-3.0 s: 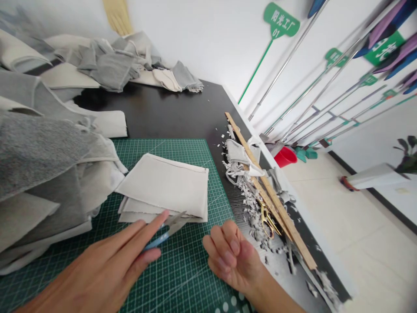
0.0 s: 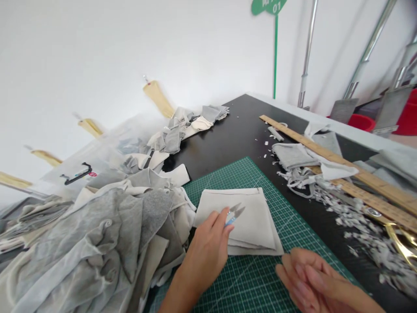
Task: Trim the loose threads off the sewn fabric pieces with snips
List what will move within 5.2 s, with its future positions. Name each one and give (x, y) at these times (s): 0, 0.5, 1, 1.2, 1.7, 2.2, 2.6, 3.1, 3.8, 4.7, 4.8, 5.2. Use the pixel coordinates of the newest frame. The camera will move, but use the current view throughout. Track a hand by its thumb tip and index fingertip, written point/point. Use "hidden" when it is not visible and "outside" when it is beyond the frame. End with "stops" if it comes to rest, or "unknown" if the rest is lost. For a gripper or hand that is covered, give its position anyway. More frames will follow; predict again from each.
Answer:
folded off-white sewn fabric piece: (238, 221) (238, 221) (238, 221) (238, 221) (238, 221) (238, 221) (238, 221) (251, 219) (248, 220) stops
small blue thread snips: (233, 215) (232, 201) (214, 198) (217, 206) (241, 211) (218, 195) (225, 214) (239, 216) (206, 212) (219, 202) stops
left hand: (230, 224)/(234, 210) (232, 207)/(234, 199) (213, 205)/(214, 200) (214, 216)/(219, 205) (238, 219)/(242, 209) (218, 205)/(219, 195) (221, 223)/(224, 211) (235, 225)/(240, 213) (206, 215)/(209, 205) (220, 204)/(223, 200) (220, 206)/(222, 202) (216, 208)/(220, 197)
right hand: (305, 264)/(312, 296) (305, 265)/(314, 290) (306, 265)/(312, 287) (306, 263)/(312, 288) (305, 262)/(313, 286) (309, 267)/(318, 289) (308, 266)/(314, 288) (313, 267)/(318, 286) (287, 266)/(266, 251) (238, 250)/(230, 220) (236, 259)/(226, 225) outside/(244, 298)

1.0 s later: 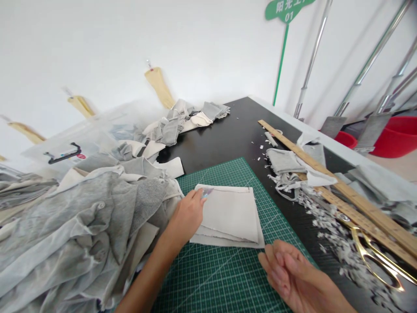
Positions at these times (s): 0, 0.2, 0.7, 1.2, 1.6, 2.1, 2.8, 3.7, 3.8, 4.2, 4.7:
folded off-white sewn fabric piece: (227, 215) (227, 215) (227, 215) (227, 215) (227, 215) (238, 215) (235, 216) stops
small blue thread snips: (206, 193) (208, 201) (230, 207) (209, 191) (214, 209) (227, 211) (197, 205) (209, 198) (208, 200) (208, 197) (216, 196)
left hand: (204, 200)/(206, 195) (205, 210)/(209, 201) (227, 215)/(231, 206) (208, 200)/(211, 191) (210, 217)/(214, 206) (223, 219)/(229, 209) (198, 208)/(201, 199) (211, 199)/(214, 196) (211, 201)/(213, 198) (208, 202)/(211, 193) (216, 201)/(221, 193)
right hand: (283, 254)/(285, 273) (282, 253)/(285, 274) (282, 252)/(285, 273) (285, 257)/(290, 274) (284, 255)/(287, 273) (288, 256)/(289, 272) (266, 257)/(250, 242) (223, 242)/(219, 215) (220, 250)/(214, 219) (255, 310)/(226, 282) outside

